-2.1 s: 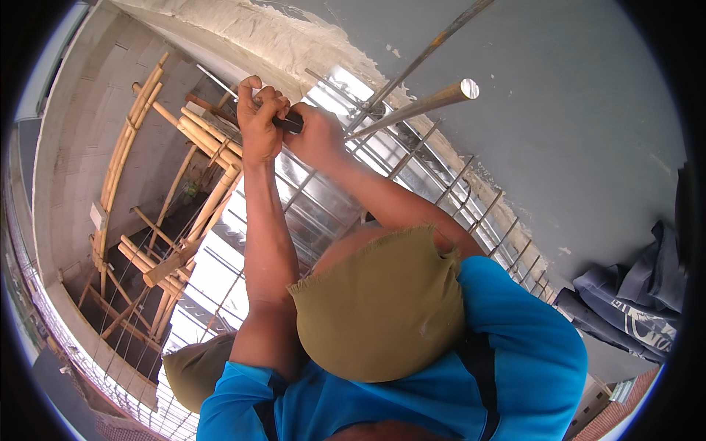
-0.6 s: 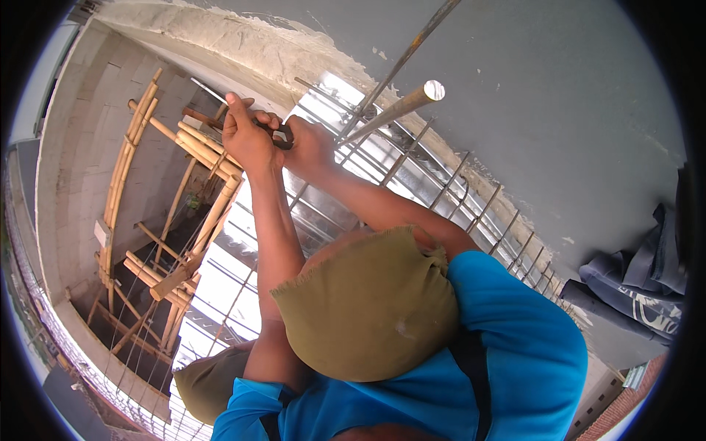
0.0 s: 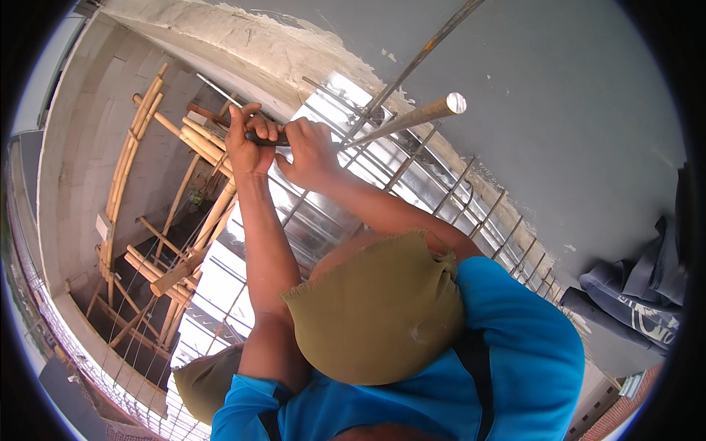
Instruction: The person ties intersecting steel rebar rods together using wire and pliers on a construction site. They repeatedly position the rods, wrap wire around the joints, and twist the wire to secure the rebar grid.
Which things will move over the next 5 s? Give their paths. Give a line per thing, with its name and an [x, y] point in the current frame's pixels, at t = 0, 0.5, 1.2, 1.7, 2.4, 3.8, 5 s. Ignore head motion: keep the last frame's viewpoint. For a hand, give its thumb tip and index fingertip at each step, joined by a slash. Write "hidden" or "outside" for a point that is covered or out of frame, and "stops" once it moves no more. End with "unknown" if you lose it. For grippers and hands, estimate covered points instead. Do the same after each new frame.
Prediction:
steel pliers with dark handles: [271, 139] [263, 145] [309, 177] [340, 196] [321, 203] [342, 206] [342, 206]
short piece of thin tie wire: hidden hidden hidden [292, 213] [267, 210] [412, 78] [377, 148]
left hand: [222, 111]/[258, 106] [218, 115]/[249, 115] [294, 158]/[288, 155] [288, 210]/[297, 218] [272, 215]/[278, 223] [386, 125]/[378, 112] [376, 132]/[361, 132]
right hand: [284, 152]/[286, 134] [282, 166]/[273, 149] [317, 190]/[295, 159] [347, 205]/[328, 191] [350, 209]/[335, 207] [407, 93]/[404, 83] [383, 155]/[378, 147]

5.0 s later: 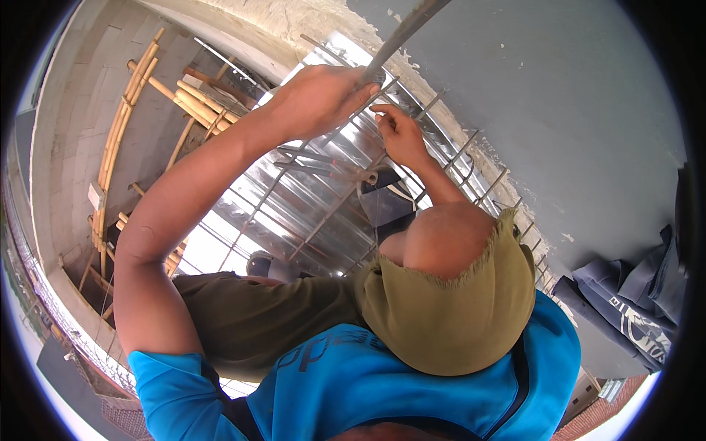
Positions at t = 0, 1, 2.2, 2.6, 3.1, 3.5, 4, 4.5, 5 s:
short piece of thin tie wire: [373, 111] [387, 116] [370, 113] [360, 113] [352, 114] [347, 115] [348, 114] [349, 113] [355, 111]
left hand: [372, 90]/[356, 90] [340, 133]/[314, 98] [371, 81]/[353, 76] [349, 113]/[317, 99] [324, 108]/[325, 111] [323, 112]/[322, 118] [325, 120]/[323, 115] [320, 125]/[324, 123] [324, 127]/[325, 125]
right hand: [379, 118]/[375, 110] [408, 121]/[404, 116] [383, 118]/[378, 115] [377, 113]/[369, 111] [373, 115]/[366, 112] [374, 118]/[365, 113] [378, 119]/[369, 115] [376, 114]/[367, 112] [376, 112]/[372, 110]

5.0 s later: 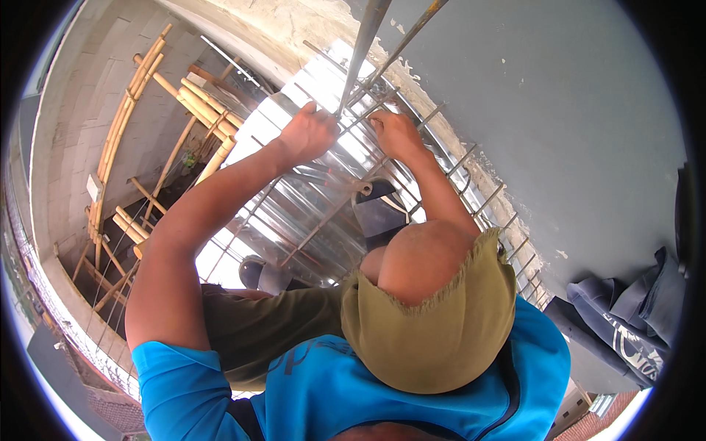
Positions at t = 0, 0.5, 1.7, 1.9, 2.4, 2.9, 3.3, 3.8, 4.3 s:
short piece of thin tie wire: [353, 120] [350, 118] [349, 121] [348, 121] [347, 131] [347, 135] [348, 140] [350, 134] [347, 133]
left hand: [321, 136]/[323, 133] [330, 126]/[316, 106] [324, 130]/[326, 123] [320, 134]/[324, 131] [337, 131]/[332, 129] [341, 135]/[339, 138] [342, 143]/[347, 133] [357, 160]/[348, 134] [342, 142]/[346, 133]
right hand: [374, 123]/[370, 120] [373, 125]/[367, 121] [372, 120]/[370, 116] [373, 119]/[370, 118] [358, 138]/[359, 137] [353, 145]/[353, 147] [351, 150]/[349, 146] [357, 140]/[355, 143] [351, 135]/[355, 128]

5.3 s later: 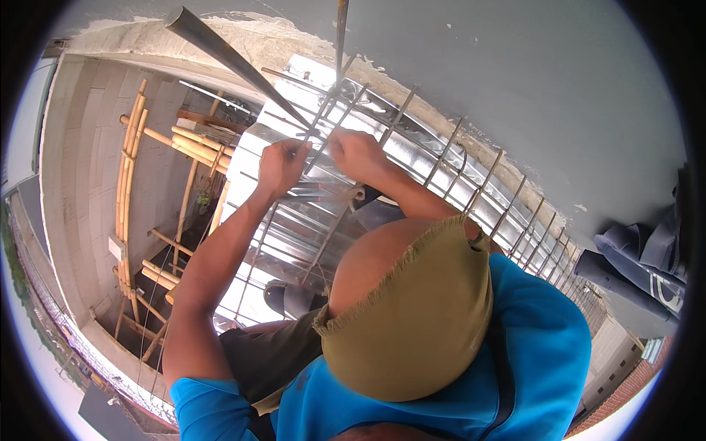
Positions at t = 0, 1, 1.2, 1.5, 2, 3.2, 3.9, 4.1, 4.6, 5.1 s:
steel pliers with dark handles: [325, 193] [325, 193] [322, 199] [319, 201] [342, 185] [365, 164] [357, 167] [372, 163] [386, 136] [378, 151]
short piece of thin tie wire: [318, 141] [327, 145] [335, 140] [323, 136] hidden hidden hidden hidden hidden hidden
left hand: [309, 145]/[305, 150] [316, 206]/[322, 178] [315, 195]/[326, 177] [316, 204]/[321, 188] [357, 185]/[365, 178] [366, 137]/[386, 138] [384, 183]/[382, 164] [401, 172]/[402, 162] [418, 143]/[417, 117] [414, 163]/[419, 143]
right hand: [335, 144]/[335, 144] [338, 135]/[338, 144] [347, 149]/[347, 141] [343, 144]/[342, 138] [369, 192]/[364, 182] [393, 160]/[381, 136] [412, 182]/[410, 184] [418, 185]/[413, 192] [433, 131]/[434, 122] [425, 185]/[434, 179]

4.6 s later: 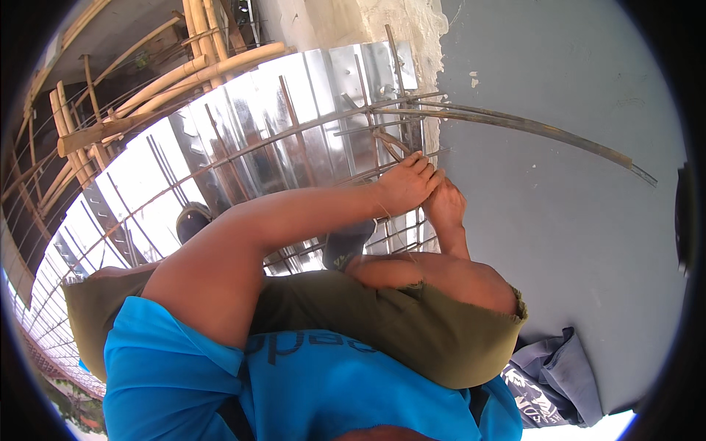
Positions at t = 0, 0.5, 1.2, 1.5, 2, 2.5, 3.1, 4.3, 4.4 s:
steel pliers with dark handles: [406, 163] [394, 169] [396, 174] [396, 169] [398, 174] [389, 168] [387, 169] [397, 177] [395, 182]
left hand: [422, 188]/[439, 172] [405, 197]/[421, 187] [407, 194]/[411, 189] [412, 187]/[420, 182] [411, 187]/[419, 182] [406, 182]/[403, 183] [388, 188]/[402, 183] [400, 210]/[406, 199] [403, 219]/[410, 203]
right hand: [429, 185]/[435, 180] [397, 217]/[404, 217] [398, 213]/[407, 213] [411, 211]/[424, 194] [403, 204]/[410, 203] [408, 203]/[422, 194] [391, 209]/[401, 208] [385, 212]/[384, 206] [385, 214]/[387, 203]

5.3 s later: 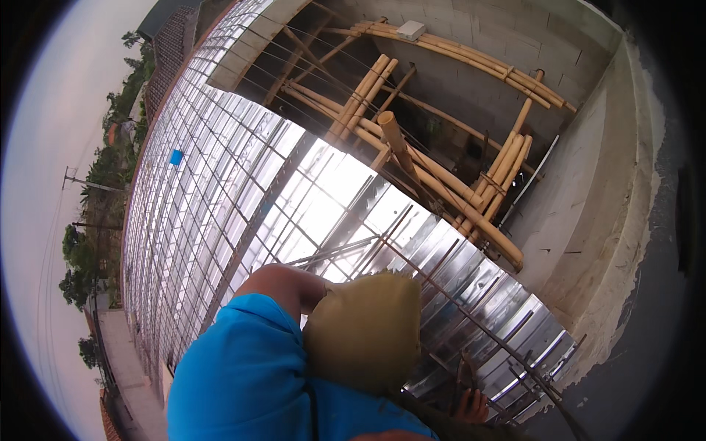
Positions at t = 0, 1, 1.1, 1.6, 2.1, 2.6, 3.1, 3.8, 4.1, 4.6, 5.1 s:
left hand: [388, 350]/[395, 349] [380, 361]/[390, 356] [376, 364]/[387, 358] [377, 361]/[390, 354] [385, 358]/[399, 348] [388, 354]/[401, 347] [395, 355]/[401, 347] [504, 356]/[562, 256] [505, 354]/[566, 246] [502, 307]/[501, 284] [407, 358]/[409, 349]
right hand: [454, 402]/[469, 391] [447, 410]/[458, 395] [447, 408]/[459, 395] [445, 408]/[456, 396] [445, 410]/[456, 396] [445, 412]/[456, 397] [446, 412]/[458, 400] [447, 406]/[463, 392] stops

